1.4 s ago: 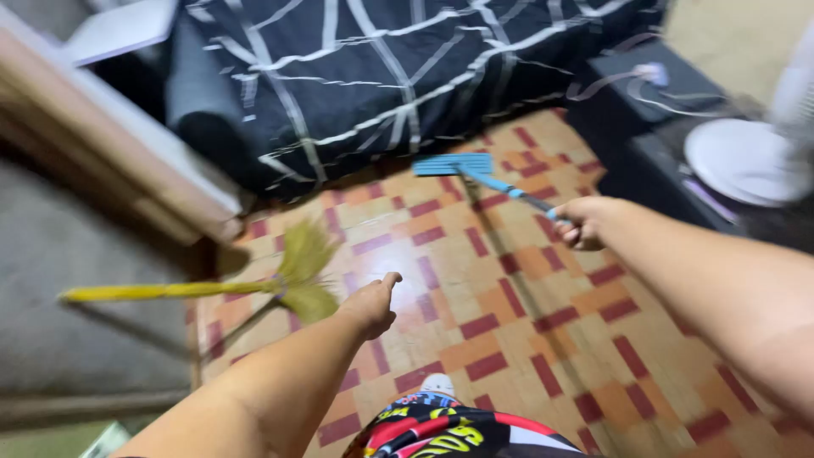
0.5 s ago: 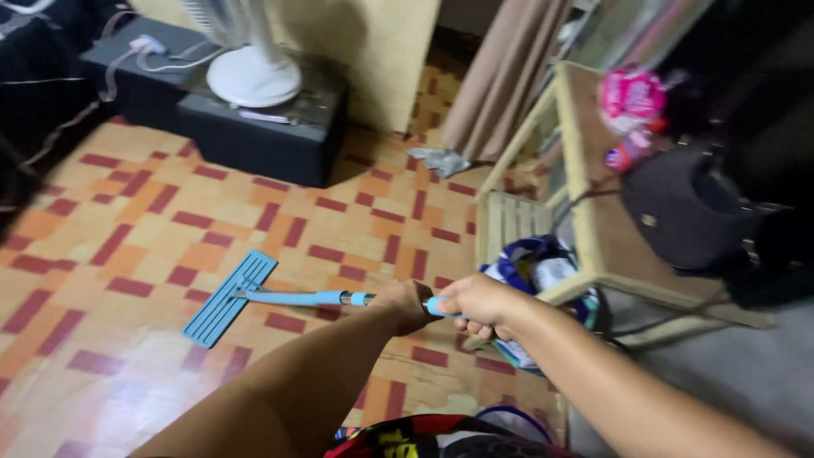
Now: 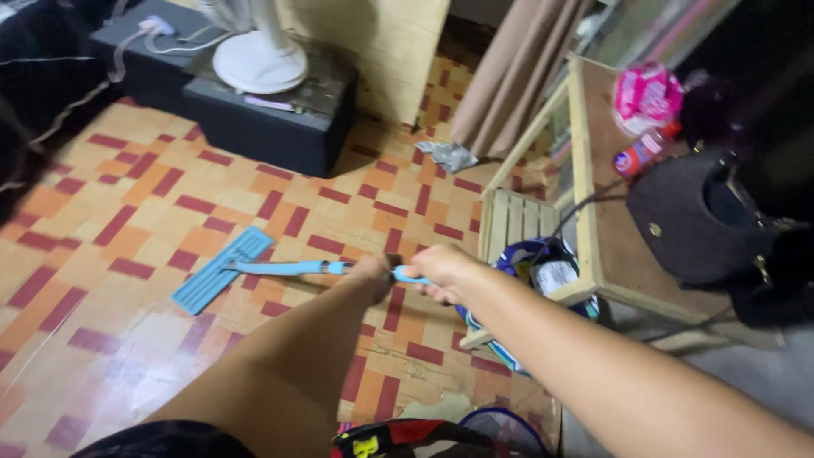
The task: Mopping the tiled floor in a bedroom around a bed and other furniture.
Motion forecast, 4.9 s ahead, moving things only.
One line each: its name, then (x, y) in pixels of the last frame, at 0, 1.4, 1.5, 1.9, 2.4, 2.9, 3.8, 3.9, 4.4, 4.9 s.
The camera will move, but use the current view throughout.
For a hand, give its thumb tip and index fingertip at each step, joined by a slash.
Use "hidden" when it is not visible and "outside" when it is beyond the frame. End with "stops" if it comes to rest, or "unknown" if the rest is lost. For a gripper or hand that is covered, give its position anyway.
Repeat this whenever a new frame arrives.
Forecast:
blue flat mop: (293, 268) (316, 214) (320, 227) (331, 223) (180, 158) (50, 92) (243, 143) (292, 156) (372, 178) (293, 147)
left hand: (397, 276)/(399, 273) (434, 220)/(431, 222) (426, 233)/(423, 237) (402, 256)/(404, 253) (264, 207)/(266, 189) outside (342, 152)/(349, 129) (399, 168)/(403, 148) (479, 202)/(466, 197) (396, 180)/(386, 170)
right hand: (405, 269)/(407, 269) (482, 141)/(487, 149) (468, 164)/(481, 152) (431, 233)/(417, 223) (250, 174)/(245, 169) (119, 95)/(112, 92) (348, 138)/(351, 143) (403, 156)/(410, 159) (462, 194)/(473, 199) (389, 168)/(387, 173)

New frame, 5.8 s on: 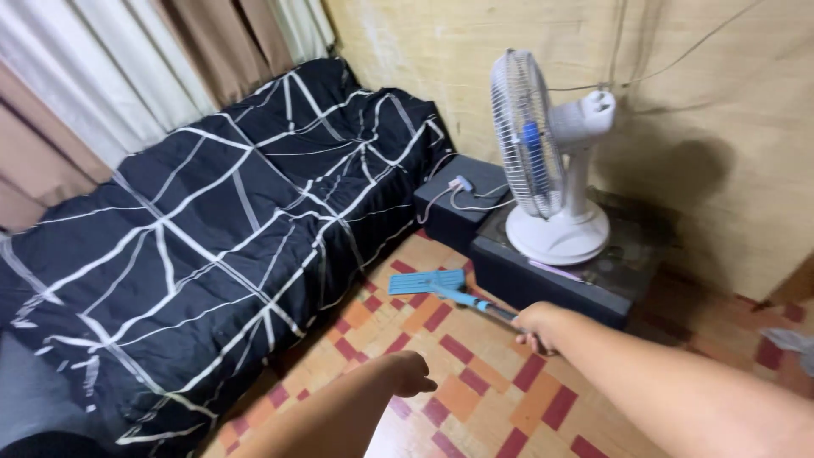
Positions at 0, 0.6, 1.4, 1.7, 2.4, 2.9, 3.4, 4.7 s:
blue flat mop: (458, 296) (592, 417) outside outside (584, 384) (589, 406) outside outside
left hand: (434, 388)/(423, 373) outside/(707, 435) outside outside (605, 452)/(594, 405) outside/(640, 454) outside outside
right hand: (517, 323)/(519, 329) outside outside outside (679, 432)/(713, 437) outside outside outside

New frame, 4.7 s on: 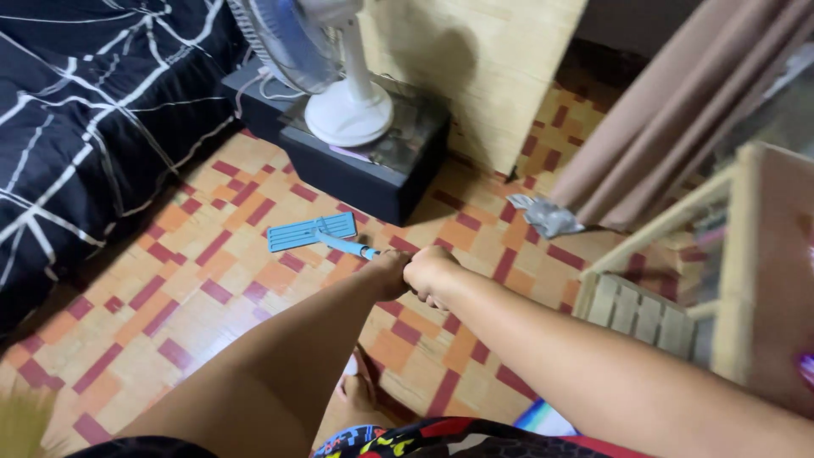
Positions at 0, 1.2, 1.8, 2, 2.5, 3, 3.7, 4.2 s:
blue flat mop: (346, 246) (260, 173) (400, 275) (452, 324) (445, 332) (333, 254) (199, 159) (171, 99)
left hand: (416, 286)/(417, 270) (264, 251)/(267, 237) (488, 310)/(483, 276) (568, 372)/(550, 350) (562, 371)/(540, 352) (431, 286)/(420, 278) (232, 194)/(218, 157) (221, 131)/(214, 116)
right hand: (416, 275)/(410, 277) (317, 201)/(317, 205) (497, 302)/(504, 304) (578, 373)/(582, 364) (567, 367)/(574, 369) (415, 275)/(423, 275) (260, 175)/(259, 177) (201, 112)/(200, 115)

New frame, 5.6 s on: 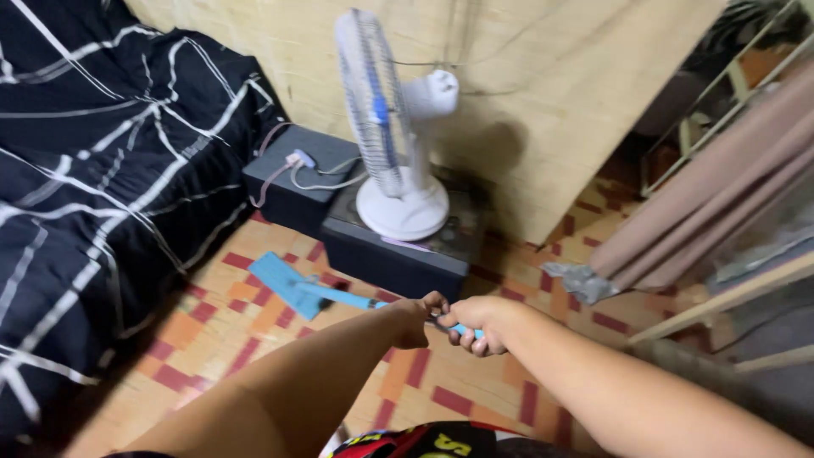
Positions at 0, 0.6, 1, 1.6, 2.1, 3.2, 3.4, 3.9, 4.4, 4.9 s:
blue flat mop: (346, 298) (546, 410) (583, 435) (537, 405) (397, 328) outside outside outside outside outside
left hand: (416, 349)/(426, 343) outside/(656, 434) outside (624, 456)/(603, 439) (439, 384)/(409, 334) outside outside outside outside outside
right hand: (440, 321)/(446, 320) (723, 455)/outside outside (664, 452)/outside (467, 341)/(468, 355) outside outside outside outside outside

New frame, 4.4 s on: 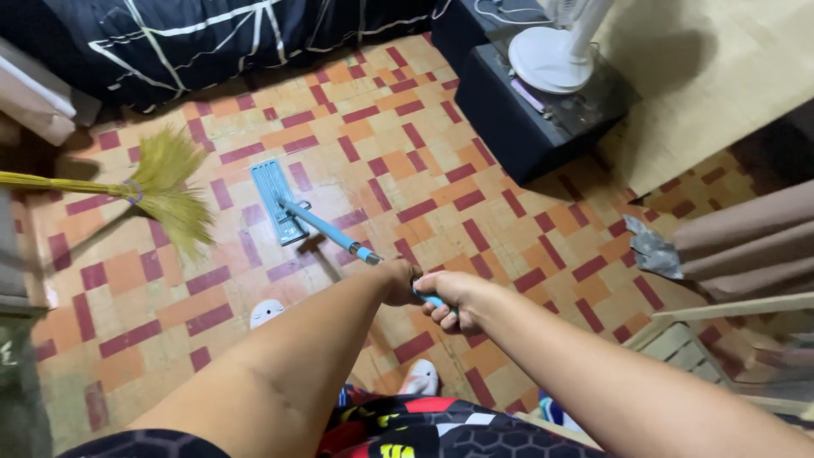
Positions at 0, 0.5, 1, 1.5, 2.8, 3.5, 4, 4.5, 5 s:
blue flat mop: (333, 234) (214, 142) (133, 104) (141, 127) (380, 199) (350, 39) (341, 6) (417, 155) (460, 308)
left hand: (422, 306)/(418, 287) (277, 198)/(275, 159) (81, 184)/(75, 146) (179, 196)/(180, 151) (418, 294)/(427, 279) (384, 110)/(382, 116) (368, 73)/(379, 72) (452, 260)/(472, 250) (446, 441)/outside
right hand: (417, 282)/(424, 288) (282, 187)/(282, 193) (169, 150)/(166, 159) (233, 161)/(230, 169) (423, 270)/(429, 273) (376, 77)/(375, 82) (369, 39)/(366, 41) (466, 234)/(468, 231) (457, 455)/(460, 448)

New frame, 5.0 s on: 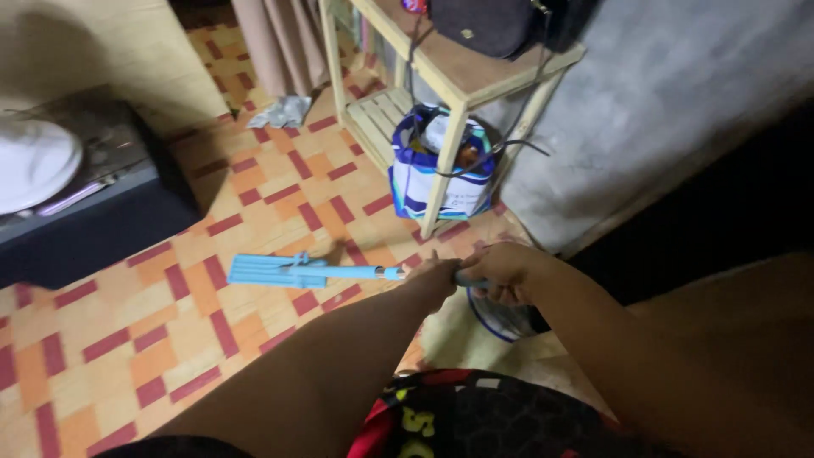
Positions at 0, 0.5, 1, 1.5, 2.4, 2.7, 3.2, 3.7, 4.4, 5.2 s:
blue flat mop: (346, 272) (342, 257) (262, 230) (147, 267) (93, 94) (125, 116) (158, 255) (200, 379) outside (409, 365)
left hand: (452, 285)/(462, 269) (436, 260)/(430, 247) (322, 266)/(331, 254) (208, 314)/(218, 302) (162, 85)/(120, 45) (183, 129)/(176, 137) (218, 325)/(227, 293) (276, 410)/(287, 377) outside (431, 435)/(438, 424)
right hand: (461, 274)/(456, 272) (447, 238)/(437, 235) (307, 262)/(305, 273) (190, 303)/(183, 314) (133, 68)/(139, 75) (165, 122)/(173, 132) (209, 292)/(215, 302) (272, 432)/(285, 413) outside outside

